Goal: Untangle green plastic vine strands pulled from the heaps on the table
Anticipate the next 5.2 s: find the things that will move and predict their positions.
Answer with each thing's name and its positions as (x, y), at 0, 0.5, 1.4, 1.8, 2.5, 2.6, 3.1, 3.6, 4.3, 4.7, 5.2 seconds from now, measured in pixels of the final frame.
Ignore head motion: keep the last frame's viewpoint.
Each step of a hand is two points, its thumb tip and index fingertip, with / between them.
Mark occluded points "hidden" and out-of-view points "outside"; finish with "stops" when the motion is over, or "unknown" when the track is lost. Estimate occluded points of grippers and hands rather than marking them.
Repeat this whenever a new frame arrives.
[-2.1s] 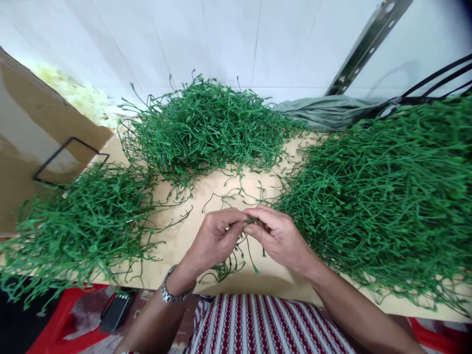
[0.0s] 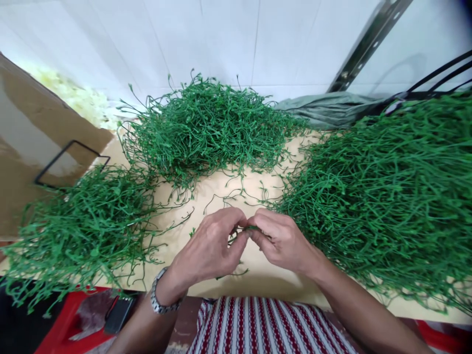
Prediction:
tangled clump of green plastic vine strands: (235, 248) (237, 268) (238, 268) (237, 270) (240, 264) (241, 266) (229, 267) (230, 276) (226, 255) (247, 240) (252, 220)
small bundle of green plastic vine strands: (254, 229) (266, 242) (264, 234) (263, 227) (262, 235) (263, 236) (255, 226) (257, 239) (278, 225) (266, 219) (276, 222)
left hand: (244, 232)/(246, 234) (258, 247)/(246, 263) (244, 224)/(249, 230) (245, 231)/(254, 239) (246, 239)/(248, 245) (247, 240)/(248, 246) (247, 234)/(240, 242) (253, 248)/(220, 253) (223, 217)/(246, 213) (222, 211)/(256, 195) (239, 215)/(246, 209)
right hand: (251, 230)/(249, 237) (252, 247)/(262, 256) (249, 221)/(249, 232) (251, 230)/(255, 241) (253, 235)/(254, 245) (255, 238)/(254, 245) (248, 231)/(250, 243) (245, 242)/(253, 249) (272, 220)/(267, 234) (249, 221)/(246, 222) (253, 226)/(254, 231)

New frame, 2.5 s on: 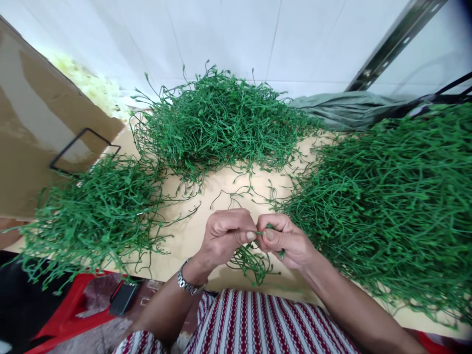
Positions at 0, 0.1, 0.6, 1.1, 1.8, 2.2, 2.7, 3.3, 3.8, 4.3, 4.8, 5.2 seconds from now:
tangled clump of green plastic vine strands: (249, 261) (250, 263) (237, 263) (237, 272) (237, 251) (256, 238) (262, 218) (259, 225) (254, 226) (269, 227) (261, 224) (257, 243)
small bundle of green plastic vine strands: (273, 234) (273, 235) (265, 224) (266, 238) (290, 225) (277, 218) (287, 222) (284, 231) (264, 243) (347, 233) (285, 223) (286, 227)
left hand: (257, 237)/(257, 242) (259, 237)/(257, 244) (256, 232)/(249, 239) (262, 246)/(228, 248) (236, 213)/(257, 211) (234, 207)/(268, 193) (250, 212)/(257, 207) (256, 220)/(259, 224) (249, 226)/(251, 229) (250, 226)/(259, 233) (259, 232)/(268, 234) (260, 231)/(259, 238)
right hand: (264, 234)/(262, 243) (266, 237)/(263, 244) (258, 229)/(258, 240) (254, 240)/(262, 247) (285, 219)/(278, 233) (260, 219)/(256, 220) (263, 224)/(262, 229) (261, 237)/(260, 240) (247, 244)/(241, 241) (309, 245)/(300, 242) (265, 233)/(268, 234) (267, 228)/(266, 232)

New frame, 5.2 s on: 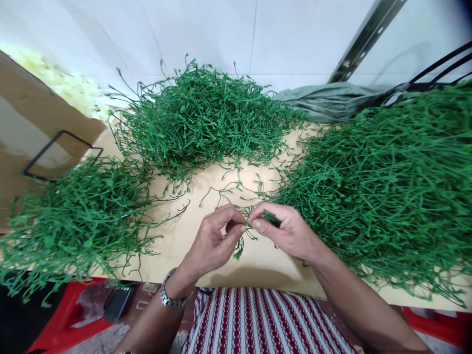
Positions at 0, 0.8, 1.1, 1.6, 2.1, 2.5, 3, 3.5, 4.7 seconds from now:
tangled clump of green plastic vine strands: (242, 236) (239, 245) (243, 244) (237, 255) (232, 266) (239, 265) (240, 264) (243, 262) (205, 254)
small bundle of green plastic vine strands: (270, 218) (267, 239) (262, 220) (261, 231) (263, 238) (270, 237) (260, 241) (260, 235) (289, 224)
left hand: (245, 225)/(244, 232) (243, 223)/(245, 232) (241, 224)/(244, 228) (242, 229)/(244, 237) (245, 239)/(244, 248) (253, 236)/(251, 242) (244, 234)/(242, 251) (247, 233)/(248, 246) (210, 217)/(217, 222)
right hand: (251, 221)/(251, 225) (257, 228)/(243, 219) (245, 226)/(241, 217) (247, 233)/(249, 235) (253, 238)/(252, 244) (255, 238)/(257, 243) (262, 238)/(255, 245) (250, 240)/(257, 247) (287, 203)/(282, 222)

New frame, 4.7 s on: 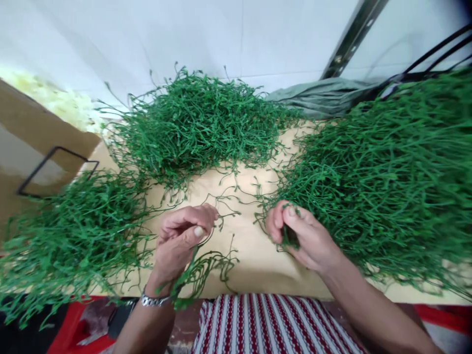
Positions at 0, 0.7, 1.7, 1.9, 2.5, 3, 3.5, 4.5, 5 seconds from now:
tangled clump of green plastic vine strands: (203, 270) (195, 275) (227, 268) stops
small bundle of green plastic vine strands: (289, 231) (260, 224) (246, 235) (260, 231) (255, 227) (250, 220) (253, 219) (246, 226) (253, 218)
left hand: (206, 231)/(213, 235) (197, 249)/(208, 248) (223, 235)/(231, 232) (224, 232)/(232, 230) (234, 235)/(237, 238) (230, 229)/(231, 233) (229, 224)/(234, 219) (226, 222)/(233, 226) (232, 226)/(234, 233)
right hand: (286, 208)/(282, 229) (241, 226)/(236, 219) (242, 233)/(229, 230) (235, 237)/(231, 224) (239, 232)/(236, 231) (235, 225)/(234, 227) (238, 221)/(237, 223) (244, 221)/(231, 218) (238, 225)/(237, 226)

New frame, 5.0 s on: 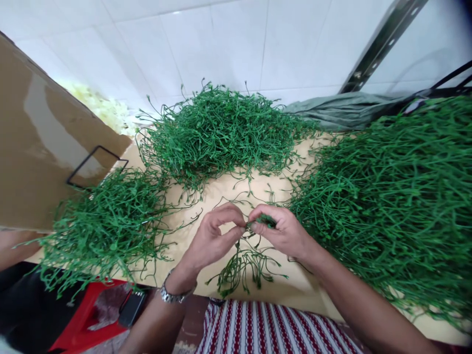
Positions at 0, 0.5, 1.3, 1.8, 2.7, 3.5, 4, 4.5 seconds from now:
small bundle of green plastic vine strands: (265, 221) (262, 217) (261, 223) (267, 223) (279, 240) (291, 210) (281, 211) (266, 228)
left hand: (245, 227)/(247, 233) (243, 224)/(243, 228) (238, 228)/(243, 234) (240, 223)/(246, 226) (235, 232)/(235, 245) (227, 222)/(231, 216) (235, 233)/(237, 231) (238, 240)/(242, 234)
right hand: (251, 226)/(249, 227) (245, 226)/(247, 225) (253, 227)/(250, 228) (249, 227)/(243, 216) (272, 240)/(271, 248) (272, 208)/(266, 212) (266, 214)/(259, 213) (258, 228)/(246, 222)

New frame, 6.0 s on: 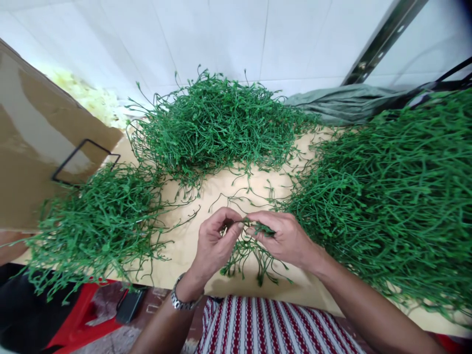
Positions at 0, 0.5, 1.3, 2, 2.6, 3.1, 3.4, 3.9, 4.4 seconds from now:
small bundle of green plastic vine strands: (262, 229) (268, 223) (268, 223) (287, 235) (301, 216) (280, 217) (280, 212) (279, 213) (274, 219)
left hand: (244, 223)/(243, 225) (252, 224)/(250, 223) (251, 226)/(250, 230) (240, 221)/(246, 228) (254, 218)/(255, 220) (262, 225)/(262, 223) (261, 223)/(259, 222) (250, 218)/(249, 220) (252, 219)/(252, 219)
right hand: (253, 230)/(243, 224) (250, 227)/(250, 224) (253, 226)/(251, 223) (270, 236)/(270, 240) (278, 223)/(283, 227) (265, 219)/(266, 217) (265, 220)/(272, 212) (273, 222)/(271, 207) (270, 223)/(258, 212)

